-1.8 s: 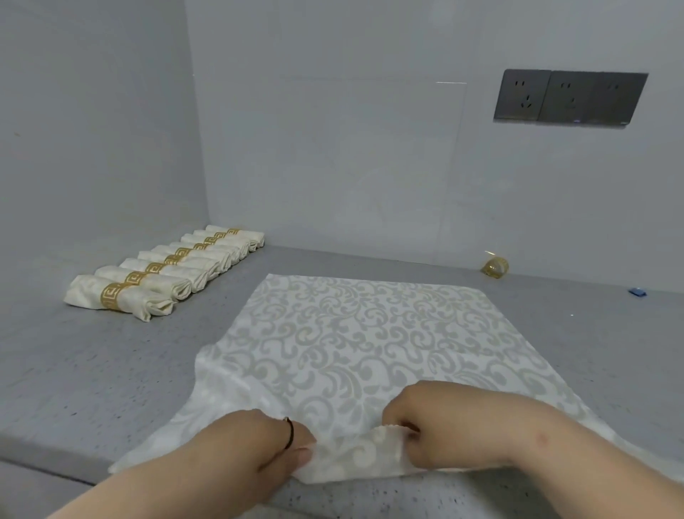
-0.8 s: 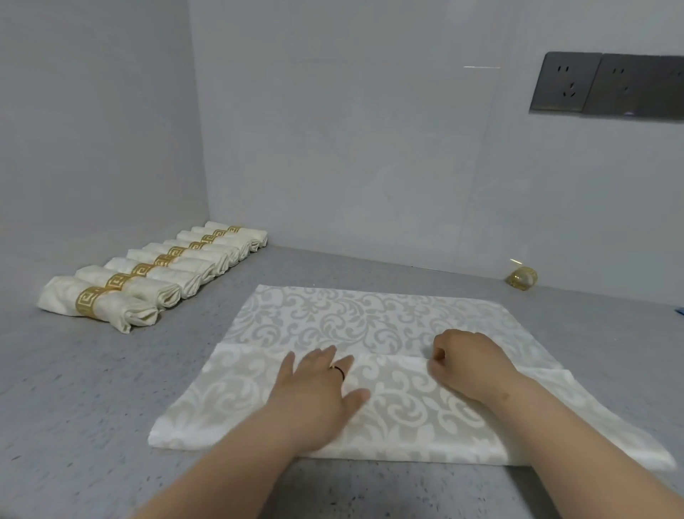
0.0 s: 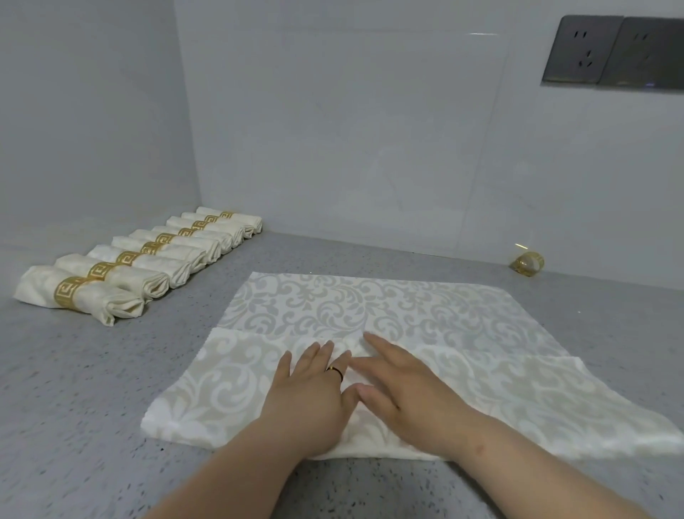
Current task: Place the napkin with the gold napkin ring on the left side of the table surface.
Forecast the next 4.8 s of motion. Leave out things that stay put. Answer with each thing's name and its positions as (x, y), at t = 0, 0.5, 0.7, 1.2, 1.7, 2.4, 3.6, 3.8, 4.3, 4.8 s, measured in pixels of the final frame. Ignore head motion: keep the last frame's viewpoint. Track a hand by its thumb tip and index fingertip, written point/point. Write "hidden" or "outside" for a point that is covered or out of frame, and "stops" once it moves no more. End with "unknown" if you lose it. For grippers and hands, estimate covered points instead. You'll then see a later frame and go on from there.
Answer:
cream patterned cloth napkin: (390, 342) (374, 363) (374, 362) (376, 355) (378, 352) (380, 356) (365, 354) (362, 354) (365, 351) (375, 378)
left hand: (356, 374)/(347, 336) (339, 373)/(316, 326) (339, 371)/(316, 326) (327, 341)/(325, 312) (334, 360)/(325, 327) (273, 359)/(246, 325) (346, 334)/(341, 316) (336, 345)/(337, 321) (339, 344)/(322, 296) (240, 401)/(258, 373)
right hand: (356, 390)/(340, 343) (415, 349)/(418, 330) (456, 365)/(461, 356) (466, 335)/(467, 339) (423, 324)/(419, 318) (403, 372)/(405, 337) (416, 285)/(411, 273) (417, 284)/(408, 270) (405, 278)/(405, 276) (455, 467)/(450, 439)

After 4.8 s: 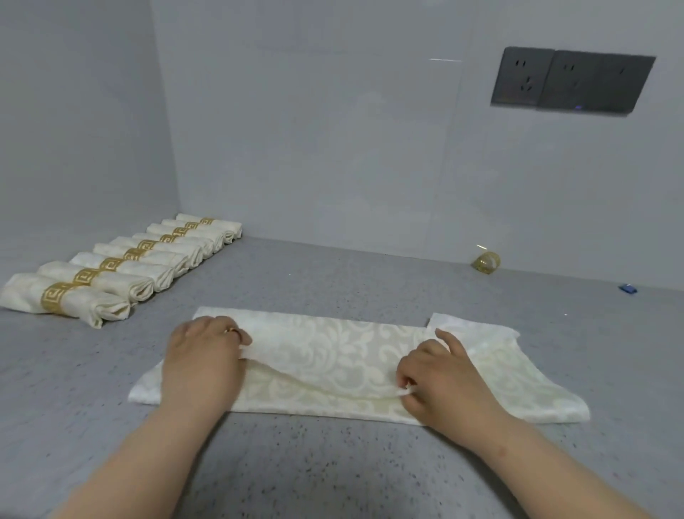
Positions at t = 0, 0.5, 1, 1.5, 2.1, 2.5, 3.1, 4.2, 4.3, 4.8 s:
cream patterned cloth napkin: (347, 364) (354, 367) (363, 371) (359, 370) (358, 371) (356, 370) (353, 373) (327, 395) (330, 385) (438, 390)
left hand: (226, 392)/(242, 365) (211, 378)/(225, 382) (285, 325)/(301, 299) (322, 333)/(310, 312) (275, 332)/(253, 312) (231, 338)/(202, 304) (219, 340)/(211, 324) (294, 221)/(303, 218) (358, 252)/(348, 251) (472, 342)/(471, 356)
right hand: (416, 435)/(410, 410) (443, 441)/(453, 430) (437, 407)/(449, 413) (381, 350)/(379, 341) (431, 349)/(440, 330) (370, 370)/(372, 319) (360, 396)/(358, 344) (314, 342)/(309, 339) (367, 278)/(351, 295) (458, 306)/(445, 338)

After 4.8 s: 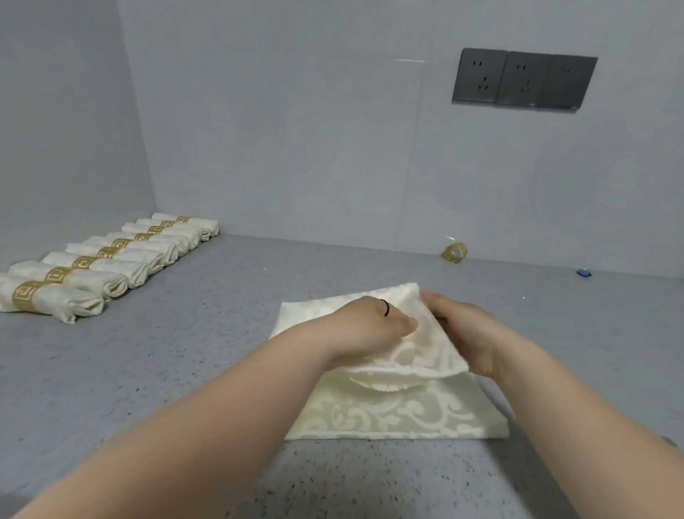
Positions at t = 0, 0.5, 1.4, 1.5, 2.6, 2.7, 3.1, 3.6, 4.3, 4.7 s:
cream patterned cloth napkin: (390, 364) (385, 374) (390, 381) (389, 381) (366, 372) (352, 367) (330, 368) (333, 371) (334, 358) (337, 352)
left hand: (417, 319)/(416, 331) (366, 351)/(376, 336) (342, 361)/(336, 329) (343, 360)/(337, 328) (311, 410)/(322, 400) (301, 355)/(312, 343) (286, 441)/(322, 395) (292, 416)/(292, 446) (289, 392)/(292, 378) (287, 381)/(288, 385)
right hand: (410, 289)/(399, 318) (428, 352)/(439, 359) (458, 361)/(468, 318) (442, 338)/(437, 294) (408, 365)/(409, 346) (396, 375)/(395, 351) (360, 435)/(352, 364) (384, 445)/(360, 381) (393, 364)/(393, 382) (392, 373)/(392, 385)

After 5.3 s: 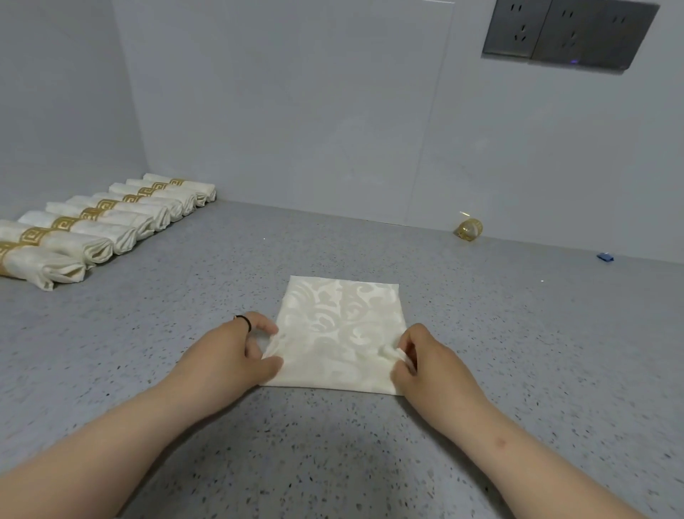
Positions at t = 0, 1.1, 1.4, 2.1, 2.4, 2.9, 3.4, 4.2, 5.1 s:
cream patterned cloth napkin: (340, 337) (346, 344) (344, 338) (344, 333) (342, 369) (340, 369) (335, 353) (345, 343) (350, 334)
left hand: (285, 353)/(282, 333) (304, 362)/(306, 373) (284, 325)/(282, 333) (295, 374)/(309, 314) (293, 393)/(307, 375) (298, 360)/(293, 374) (299, 334)/(304, 323) (366, 350)/(373, 329) (380, 333)/(371, 310)
right hand: (397, 352)/(397, 348) (394, 369)/(405, 377) (392, 328)/(423, 355) (385, 358)/(377, 327) (397, 382)/(392, 380) (392, 367)/(388, 364) (382, 343)/(366, 337) (376, 370)/(378, 356) (372, 327)/(363, 324)

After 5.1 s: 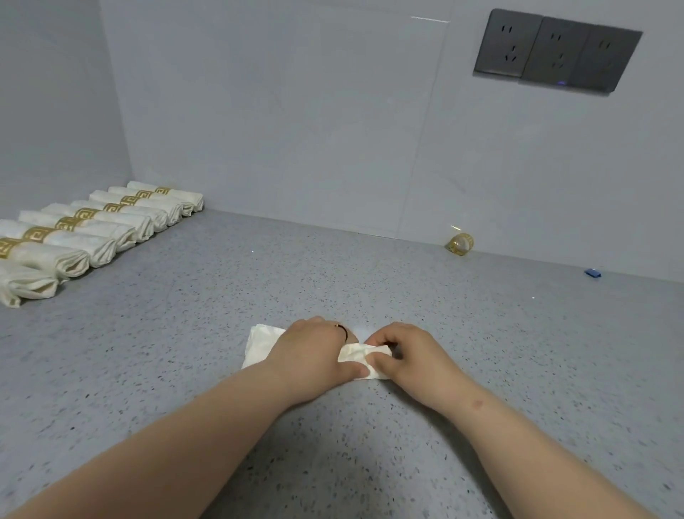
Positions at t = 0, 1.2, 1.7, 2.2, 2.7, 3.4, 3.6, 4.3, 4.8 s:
cream patterned cloth napkin: (342, 355) (313, 286) (304, 289) (288, 313) (280, 330) (288, 319) (291, 333) stops
gold napkin ring: (460, 244) (456, 243) (429, 249) (385, 328) (372, 325) (350, 298) (333, 326) (322, 332) (313, 333)
left hand: (373, 355)/(364, 329) (340, 275)/(331, 278) (335, 275)/(326, 277) (324, 294)/(313, 296) (316, 309)/(306, 306) (327, 315)/(323, 308) (336, 345)/(335, 326) (353, 343)/(335, 305) (337, 344)/(327, 308)
right hand: (364, 348)/(355, 344) (464, 244)/(473, 246) (436, 247)/(431, 250) (377, 317)/(379, 325) (358, 329)/(363, 290) (333, 313)/(355, 284) (323, 349)/(333, 303) (336, 310)/(335, 316) (356, 327)/(363, 332)

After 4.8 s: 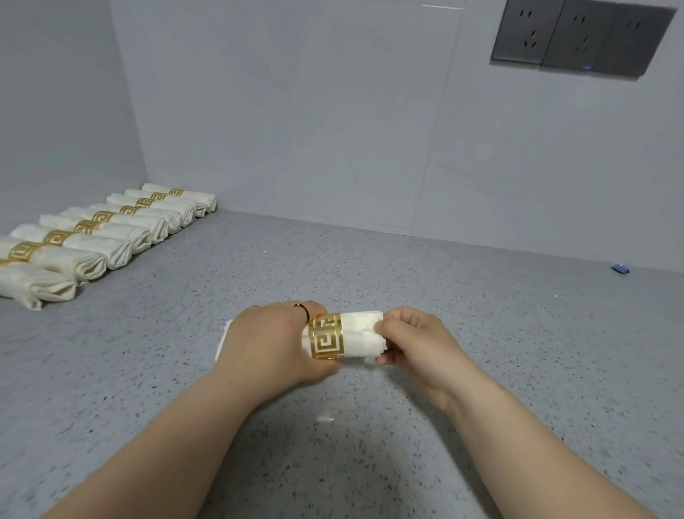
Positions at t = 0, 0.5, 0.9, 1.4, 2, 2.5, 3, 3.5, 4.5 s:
cream patterned cloth napkin: (307, 339) (311, 344) (340, 327) (346, 357) (319, 357) (346, 363) (342, 365) (29, 337) outside
gold napkin ring: (326, 336) (328, 340) (318, 332) (328, 358) (344, 358) (352, 360) (351, 365) (43, 337) outside
left hand: (350, 346)/(340, 309) (353, 336)/(337, 313) (340, 339)/(328, 312) (347, 366)/(331, 334) (312, 383)/(322, 339) (298, 386)/(303, 302) (285, 369)/(292, 329) outside outside
right hand: (370, 329)/(377, 333) (337, 330)/(338, 323) (380, 318)/(372, 320) (335, 371)/(336, 336) (320, 374)/(322, 332) (368, 368)/(368, 296) (353, 385)/(353, 349) (39, 351)/(69, 312) outside

